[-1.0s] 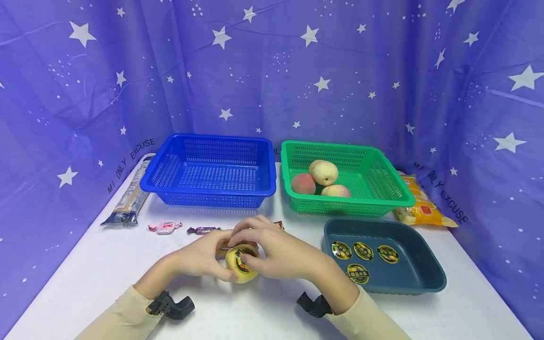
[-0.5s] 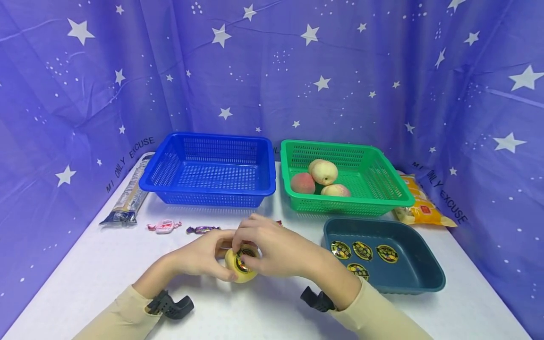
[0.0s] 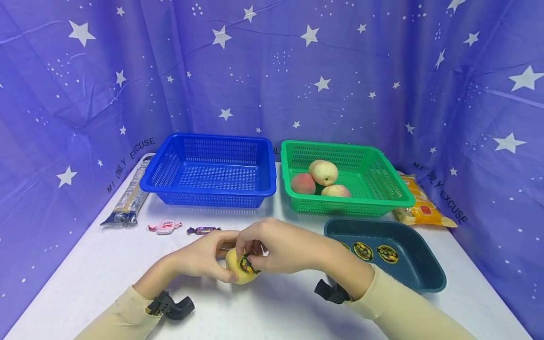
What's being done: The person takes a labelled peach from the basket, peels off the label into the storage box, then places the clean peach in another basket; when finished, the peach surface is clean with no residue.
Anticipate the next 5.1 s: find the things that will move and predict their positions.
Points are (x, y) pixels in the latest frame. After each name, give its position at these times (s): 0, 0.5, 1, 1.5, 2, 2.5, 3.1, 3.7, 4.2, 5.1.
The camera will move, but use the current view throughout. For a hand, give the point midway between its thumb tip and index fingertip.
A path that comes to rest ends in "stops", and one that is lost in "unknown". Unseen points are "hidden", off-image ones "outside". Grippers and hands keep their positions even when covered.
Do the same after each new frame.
yellow peach: (242, 265) (243, 264) (242, 263) (242, 263) (242, 263) (243, 263) (258, 256) (313, 207) (342, 181) (364, 179)
round black and yellow label: (249, 263) (297, 248) (352, 242) (376, 261) (385, 269) (385, 275) stops
left hand: (258, 264) (260, 262) (258, 261) (258, 261) (258, 260) (259, 260) (275, 255) (329, 204) (361, 177) (381, 175)
right hand: (260, 259) (307, 241) (362, 234) (386, 252) (395, 260) (399, 243) (416, 190) (417, 191) (416, 192) (411, 190)

